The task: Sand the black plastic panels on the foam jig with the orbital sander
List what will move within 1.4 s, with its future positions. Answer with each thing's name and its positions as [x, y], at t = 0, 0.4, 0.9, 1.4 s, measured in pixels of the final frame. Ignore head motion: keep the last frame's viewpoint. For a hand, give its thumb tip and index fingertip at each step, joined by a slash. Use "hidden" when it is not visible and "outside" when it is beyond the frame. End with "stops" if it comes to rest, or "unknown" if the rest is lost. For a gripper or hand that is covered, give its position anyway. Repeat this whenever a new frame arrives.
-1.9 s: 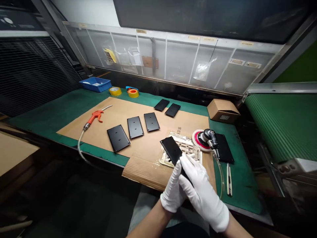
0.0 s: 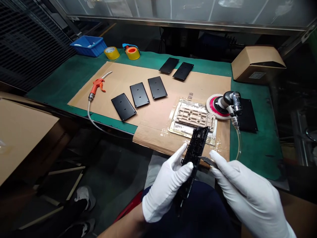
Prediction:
black plastic panel: [191, 169] [183, 163] [176, 157] [195, 103]
metal utility knife: [210, 162] [236, 160] [251, 145] [251, 145]
left hand: [199, 162]/[192, 139] [183, 153]/[193, 155] [174, 153]/[192, 169] [180, 137]/[179, 128]
right hand: [219, 173]/[211, 153] [239, 166]/[240, 142] [256, 146]/[265, 133] [188, 117]/[192, 94]

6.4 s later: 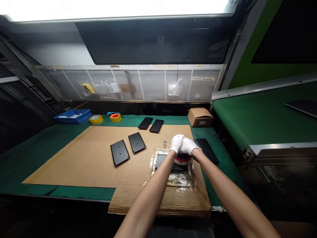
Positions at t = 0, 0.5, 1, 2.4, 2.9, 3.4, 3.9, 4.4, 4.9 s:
orbital sander: [183, 156] [174, 171] [183, 168] [168, 164] [164, 167] [174, 166] [166, 167] [172, 172] [170, 166]
left hand: [183, 134]/[184, 139] [173, 150]/[177, 151] [185, 146]/[187, 149] [167, 142]/[171, 144] [161, 144]/[164, 146] [170, 142]/[174, 144] [161, 146]/[166, 147] unknown
right hand: [177, 150]/[177, 144] [172, 162]/[170, 153] [181, 156]/[183, 149] [167, 154]/[167, 147] unknown

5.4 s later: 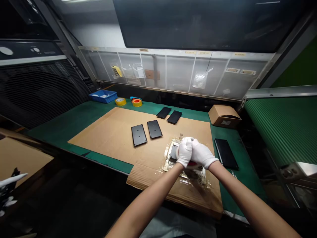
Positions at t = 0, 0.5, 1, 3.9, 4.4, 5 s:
orbital sander: [192, 162] [186, 159] [185, 156] [201, 153] [199, 155] [196, 159]

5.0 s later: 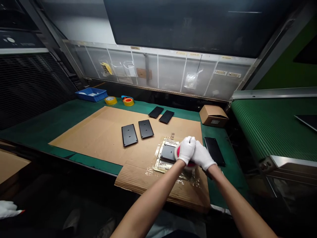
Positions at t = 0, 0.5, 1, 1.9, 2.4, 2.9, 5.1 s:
orbital sander: [186, 157] [189, 159] [193, 157] [168, 165] [176, 159] [184, 151] [193, 142]
left hand: [193, 138]/[195, 143] [196, 139]/[198, 144] [193, 137]/[198, 141] [163, 145]/[169, 147] [177, 139]/[182, 143] [183, 133]/[186, 132] [145, 149]/[141, 140]
right hand: [189, 150]/[190, 144] [192, 152]/[192, 146] [190, 148]/[191, 142] [164, 158]/[162, 149] [177, 151]/[177, 144] [183, 139]/[185, 133] [279, 123]/[312, 115]

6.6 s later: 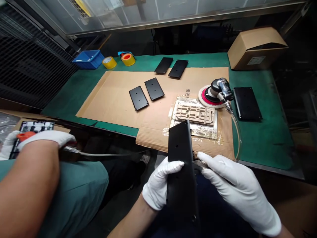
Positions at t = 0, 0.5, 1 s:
black plastic panel: [182, 172] [183, 172] [181, 164]
metal utility knife: [200, 163] [202, 171] [239, 137]
left hand: [185, 168]/[187, 159] [185, 166]/[185, 161] [181, 158]/[182, 157]
right hand: [208, 174]/[199, 155] [210, 180]/[199, 163] [241, 148]/[240, 135]

